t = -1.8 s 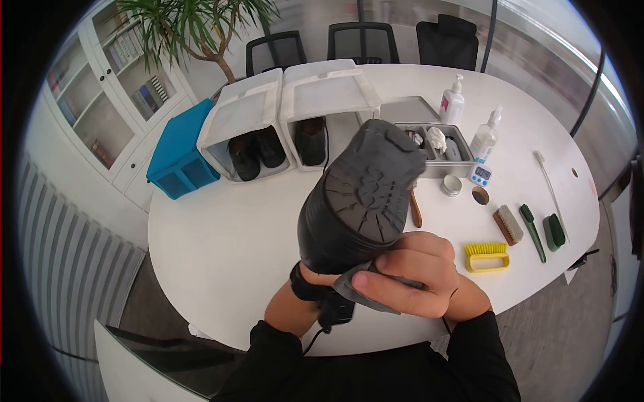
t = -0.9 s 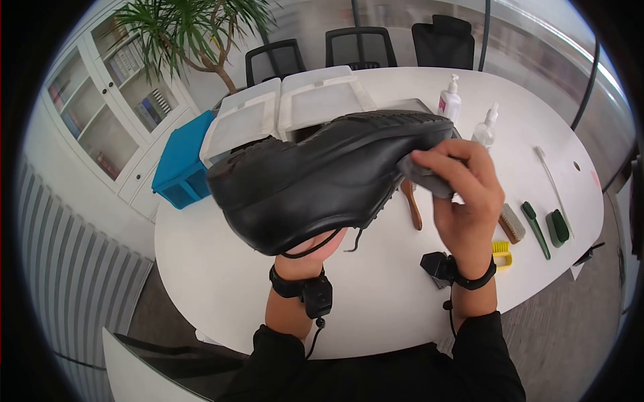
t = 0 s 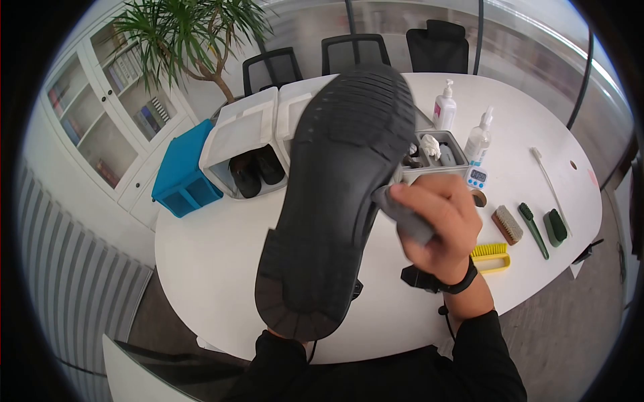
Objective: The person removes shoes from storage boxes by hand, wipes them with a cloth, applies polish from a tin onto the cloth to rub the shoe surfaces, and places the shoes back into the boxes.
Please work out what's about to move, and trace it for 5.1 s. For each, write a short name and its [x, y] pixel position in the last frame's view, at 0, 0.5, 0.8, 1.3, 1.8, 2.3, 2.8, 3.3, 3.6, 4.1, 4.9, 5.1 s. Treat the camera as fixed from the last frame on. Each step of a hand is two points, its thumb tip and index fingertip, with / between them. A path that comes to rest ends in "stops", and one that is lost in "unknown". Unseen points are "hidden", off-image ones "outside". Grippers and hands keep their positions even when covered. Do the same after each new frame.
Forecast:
black leather lace-up shoe: hidden hidden hidden hidden hidden hidden [328, 186] [336, 181] [338, 181] [328, 175] [308, 178] [310, 180]
grey polishing cloth: [402, 214] [416, 213] [387, 237] [359, 261] [385, 230] [365, 241] [463, 178] [485, 167] [420, 196] [387, 226] [373, 265] [401, 223]
right hand: [408, 213]/[394, 188] [413, 211]/[412, 185] [391, 234]/[376, 209] [375, 256]/[344, 236] [395, 229]/[372, 198] [381, 243]/[349, 222] [455, 181]/[456, 145] [479, 174]/[487, 134] [434, 201]/[419, 164] [400, 221]/[387, 189] [386, 262]/[364, 234] [410, 225]/[398, 192]

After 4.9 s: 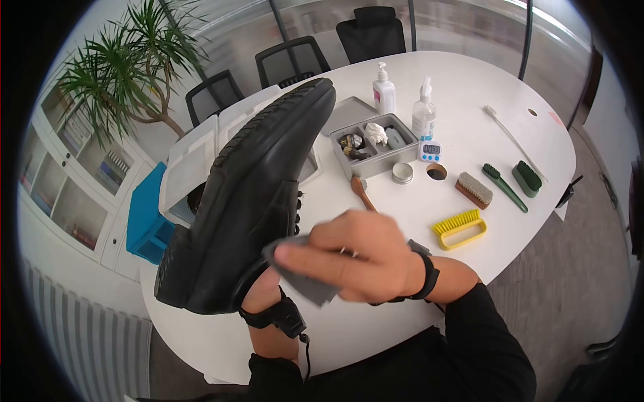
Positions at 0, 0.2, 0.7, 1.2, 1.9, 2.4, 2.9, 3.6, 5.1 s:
black leather lace-up shoe: [247, 201] [249, 203] [252, 205] [256, 206] [254, 206] [241, 218] [246, 220] [258, 210] [258, 211]
grey polishing cloth: [304, 276] [323, 227] [287, 286] [370, 172] [305, 247] [299, 276] [300, 279] [363, 190] [335, 228]
right hand: [321, 269]/[283, 249] [341, 226]/[305, 199] [299, 278]/[269, 264] [373, 173]/[352, 139] [324, 234]/[286, 215] [324, 262]/[274, 253] [307, 270]/[278, 256] [362, 187]/[346, 159] [343, 221]/[312, 195]

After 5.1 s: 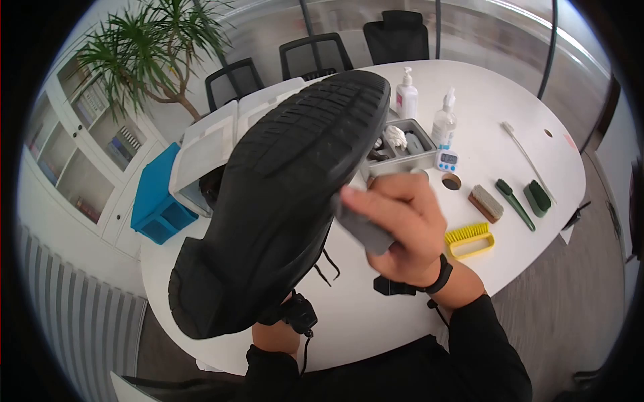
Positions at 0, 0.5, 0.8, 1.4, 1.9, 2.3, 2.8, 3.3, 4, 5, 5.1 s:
black leather lace-up shoe: [277, 201] [282, 205] [304, 203] [308, 210] [313, 211] [314, 212] [288, 209] [287, 207] [281, 207] [283, 203] [284, 203]
grey polishing cloth: [362, 226] [358, 228] [349, 227] [344, 252] [348, 252] [352, 266] [340, 264] [349, 234] [344, 239] [384, 181] [371, 191]
left hand: [246, 228]/[263, 198] [218, 234]/[235, 202] [218, 234]/[236, 203] [222, 231]/[242, 200] [227, 227]/[248, 199] [232, 225]/[255, 197] [231, 224]/[256, 197] [229, 227]/[254, 200] [230, 224]/[257, 197] [238, 215]/[268, 191] [240, 214]/[270, 190]
right hand: [368, 220]/[345, 190] [368, 224]/[337, 196] [355, 219]/[325, 198] [367, 241]/[318, 228] [376, 241]/[326, 227] [376, 251]/[332, 248] [367, 251]/[318, 245] [366, 228]/[329, 206] [355, 237]/[317, 220] [391, 184]/[368, 151] [380, 192]/[354, 161]

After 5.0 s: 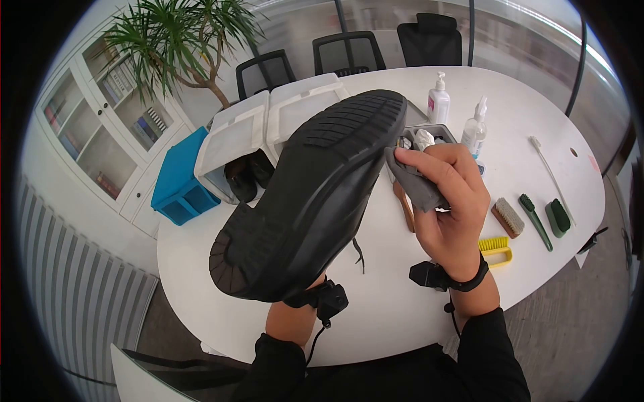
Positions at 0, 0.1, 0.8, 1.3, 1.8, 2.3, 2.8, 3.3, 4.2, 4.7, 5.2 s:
black leather lace-up shoe: [310, 196] [311, 196] [312, 199] [311, 195] [313, 187] [321, 178] [333, 164] [328, 166] [304, 204] [302, 201] [313, 197]
grey polishing cloth: [416, 184] [402, 193] [392, 205] [440, 148] [449, 134] [451, 132] [428, 148] [407, 167] [365, 193] [356, 227] [368, 225]
left hand: [264, 203]/[296, 183] [266, 203]/[298, 182] [269, 200]/[303, 182] [272, 198]/[308, 179] [269, 189]/[309, 169] [265, 183]/[309, 156] [289, 179]/[325, 171] [283, 182]/[322, 160] [342, 208]/[333, 177] [326, 236]/[320, 214] [318, 212]/[333, 196]
right hand: [422, 188]/[404, 152] [410, 195]/[389, 162] [407, 205]/[383, 175] [443, 153]/[432, 124] [442, 134]/[436, 113] [441, 130]/[439, 110] [417, 149]/[420, 128] [397, 165]/[398, 144] [373, 199]/[353, 169] [372, 228]/[337, 201] [371, 228]/[340, 202]

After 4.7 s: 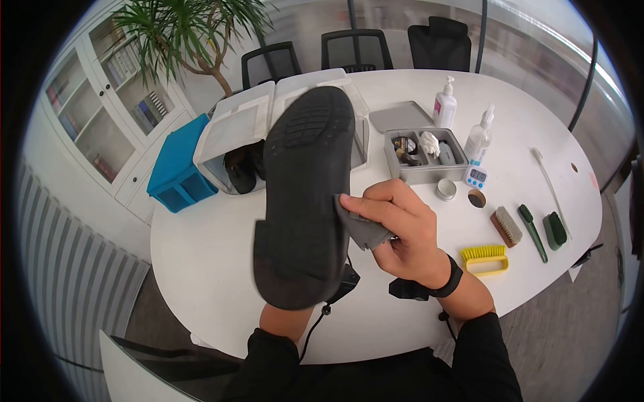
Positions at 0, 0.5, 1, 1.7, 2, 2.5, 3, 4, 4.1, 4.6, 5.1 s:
black leather lace-up shoe: [304, 196] [316, 193] [328, 190] [330, 189] [333, 189] [329, 189] [330, 193] [323, 194] [323, 194] [320, 196] [317, 197]
grey polishing cloth: [362, 227] [375, 225] [375, 229] [379, 235] [378, 240] stops
left hand: [326, 233]/[321, 210] [320, 208]/[336, 193] [341, 217]/[354, 201] [355, 221]/[365, 203] [352, 217]/[365, 204] [353, 219]/[363, 208] [345, 214]/[359, 202] [332, 198]/[350, 183] [332, 204]/[349, 188] [326, 197]/[345, 178] [316, 184]/[337, 163]

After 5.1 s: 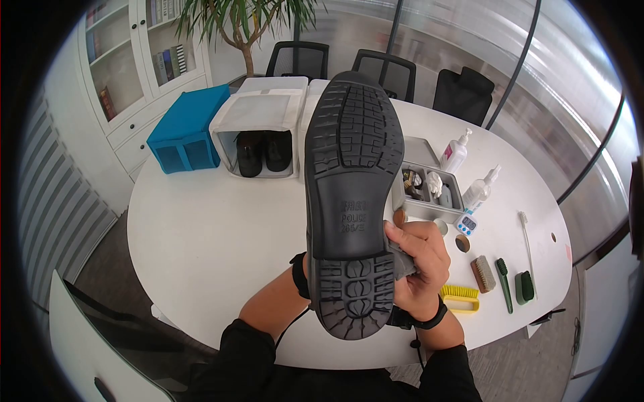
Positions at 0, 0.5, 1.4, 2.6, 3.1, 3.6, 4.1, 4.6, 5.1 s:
black leather lace-up shoe: [351, 204] [352, 204] [329, 173] [347, 172] [357, 190] [312, 257] [245, 257] [216, 254] [202, 254]
grey polishing cloth: [403, 259] [404, 259] [428, 220] [410, 222] [408, 224] [393, 231] [382, 238] [354, 246] [340, 261]
left hand: [356, 192]/[378, 178] [354, 184]/[379, 170] [303, 163]/[339, 148] [348, 182]/[348, 170] [372, 209]/[371, 190] [321, 265]/[322, 249] [229, 255]/[241, 250] [191, 276]/[201, 257] [182, 264]/[187, 257]

